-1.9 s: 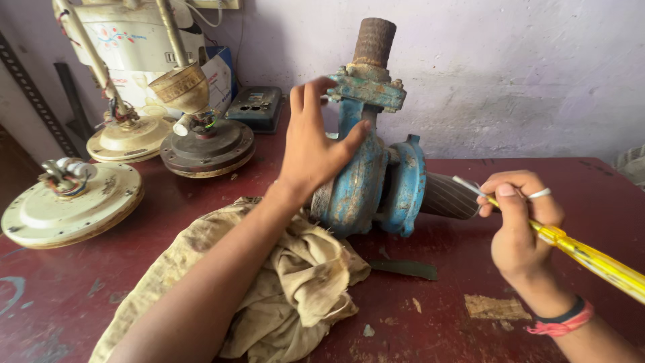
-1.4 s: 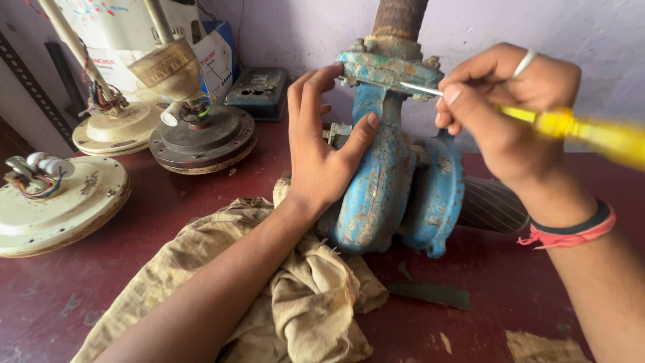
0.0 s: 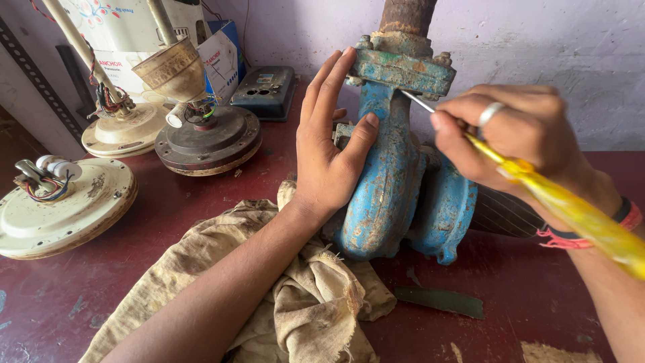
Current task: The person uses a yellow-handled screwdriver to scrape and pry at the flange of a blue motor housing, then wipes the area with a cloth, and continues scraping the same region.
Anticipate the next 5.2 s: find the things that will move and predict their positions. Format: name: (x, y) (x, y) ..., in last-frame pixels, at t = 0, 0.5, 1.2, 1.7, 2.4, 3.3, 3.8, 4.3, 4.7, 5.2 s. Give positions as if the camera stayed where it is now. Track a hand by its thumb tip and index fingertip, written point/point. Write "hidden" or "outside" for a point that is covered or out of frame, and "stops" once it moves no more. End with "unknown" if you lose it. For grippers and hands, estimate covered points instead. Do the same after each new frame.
yellow-handled screwdriver: (529, 179) (519, 186) (511, 192) (515, 201) (519, 197) (547, 201) (536, 199) (515, 202) (492, 210) (496, 215)
beige cloth rag: (272, 287) (272, 287) (272, 287) (272, 287) (272, 287) (239, 297) outside (67, 308) stops
left hand: (372, 121)/(346, 58) (374, 120)/(346, 59) (371, 122)/(347, 58) (371, 121)/(347, 50) (371, 120)/(352, 50) outside/(261, 274) (46, 335)/(2, 291) (242, 248)/(214, 149) (415, 104)/(389, 15) (399, 113)/(379, 45)
right hand: (435, 118)/(443, 119) (439, 115)/(445, 118) (449, 118)/(457, 128) (451, 119)/(459, 130) (461, 119)/(454, 131) (488, 114)/(477, 138) (472, 116)/(475, 142) (449, 128)/(457, 118) (426, 136)/(440, 130) (428, 135)/(439, 132)

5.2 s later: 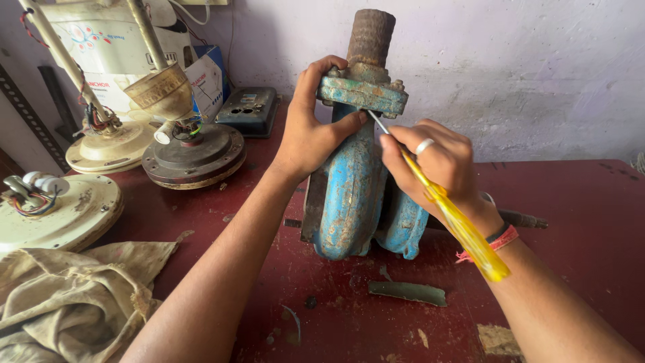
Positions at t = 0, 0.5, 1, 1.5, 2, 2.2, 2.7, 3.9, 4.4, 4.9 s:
yellow-handled screwdriver: (440, 200) (440, 196) (432, 200) (432, 197) (435, 195) (429, 191) (433, 198) (433, 193) (435, 194) (431, 201)
left hand: (364, 121)/(345, 65) (362, 117)/(345, 60) (360, 117)/(345, 59) (362, 117)/(347, 58) (363, 116)/(346, 58) (363, 116)/(347, 57) (344, 110)/(339, 55) (369, 117)/(368, 121) (372, 119)/(369, 121) (361, 126)/(367, 122)
right hand: (386, 137)/(395, 135) (384, 133)/(392, 132) (383, 130)/(392, 134) (382, 131)/(392, 132) (382, 131)/(390, 130) (381, 131)/(389, 132) (382, 131)/(389, 128) (377, 131)/(381, 127) stops

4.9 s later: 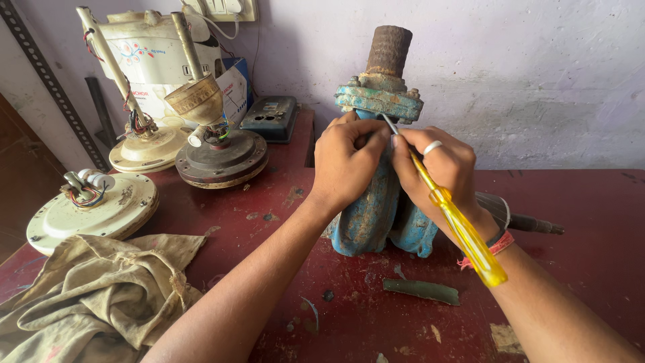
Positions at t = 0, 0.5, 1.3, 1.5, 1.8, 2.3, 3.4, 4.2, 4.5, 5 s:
yellow-handled screwdriver: (443, 201) (447, 192) (439, 199) (438, 191) (456, 192) (453, 185) (450, 199) (458, 197) (458, 191) (466, 195)
left hand: (379, 132)/(384, 128) (343, 126)/(353, 126) (346, 128)/(356, 130) (346, 128)/(356, 130) (347, 128)/(357, 131) (349, 127)/(359, 131) (349, 127)/(357, 131) (389, 145)/(397, 138) (389, 147)/(398, 134) (392, 151)/(399, 132)
right hand: (394, 135)/(399, 131) (393, 133)/(398, 129) (391, 136)/(397, 133) (391, 134)/(398, 132) (403, 128)/(409, 131) (401, 130)/(405, 133) (402, 135)/(407, 138) (407, 133)/(412, 136) (406, 131)/(410, 135) (411, 130)/(416, 138)

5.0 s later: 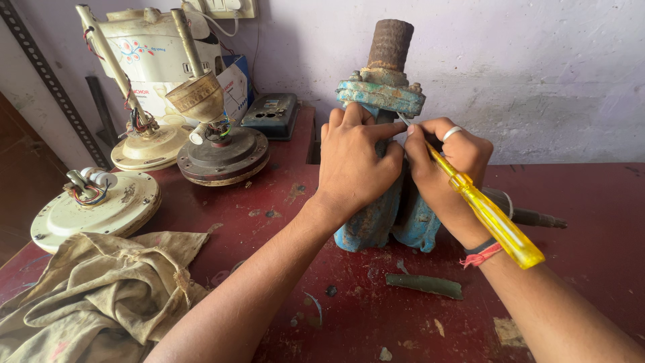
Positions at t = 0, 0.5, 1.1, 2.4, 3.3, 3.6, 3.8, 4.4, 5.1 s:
yellow-handled screwdriver: (468, 190) (469, 189) (484, 179) (479, 182) (472, 189) (475, 188) (476, 188) (474, 181) (483, 184)
left hand: (392, 146)/(399, 127) (391, 148)/(400, 127) (391, 149)/(404, 124) (389, 149)/(403, 126) (363, 132)/(370, 120) (336, 128)/(339, 125) (338, 128)/(341, 124) (339, 128)/(345, 126) (340, 129)/(324, 114)

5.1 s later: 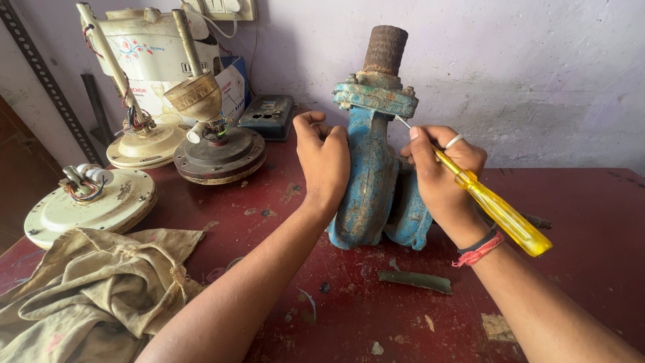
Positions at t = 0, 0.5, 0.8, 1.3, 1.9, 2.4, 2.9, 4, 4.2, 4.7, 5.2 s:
yellow-handled screwdriver: (472, 186) (467, 187) (449, 189) (449, 193) (445, 193) (439, 192) (439, 183) (480, 193) (484, 187) (485, 130) (463, 169)
left hand: (336, 131)/(322, 116) (336, 130)/(320, 115) (335, 130)/(321, 115) (336, 131)/(327, 120) (335, 129)/(343, 134) (336, 128)/(344, 135) (336, 128)/(344, 135) (437, 178)/(414, 117) (409, 131)/(423, 135) (373, 84)/(391, 87) (386, 87)/(401, 98)
right hand: (414, 131)/(410, 137) (410, 131)/(408, 135) (402, 135)/(404, 133) (403, 131)/(407, 131) (398, 134)/(405, 130) (393, 138)/(400, 133) (394, 132)/(402, 127) (421, 141)/(418, 145) (412, 139)/(412, 140) (466, 144)/(444, 109) (409, 129)/(399, 104)

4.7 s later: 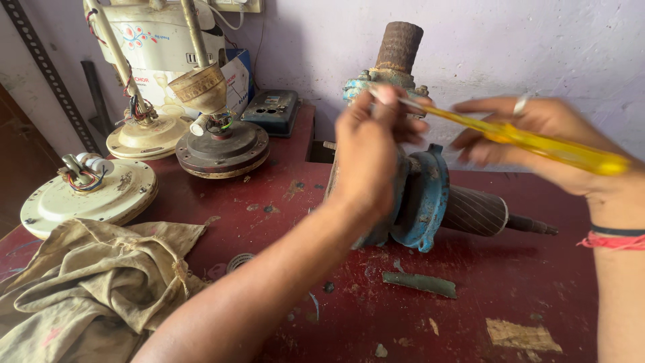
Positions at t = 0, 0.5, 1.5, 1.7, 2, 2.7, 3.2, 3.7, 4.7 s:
yellow-handled screwdriver: (504, 134) (480, 174) (490, 158) (491, 159) (481, 163) (473, 175) stops
left hand: (390, 84)/(407, 88) (404, 87)/(417, 99) (376, 125)/(346, 74) (375, 124)/(346, 72) stops
right hand: (481, 148)/(459, 112) (426, 131)/(415, 105) (431, 135)/(431, 122) (435, 136)/(432, 127) (431, 133)/(433, 130) (427, 128)/(432, 134) (425, 128)/(432, 135) (424, 127)/(431, 136) (417, 125)/(428, 144)

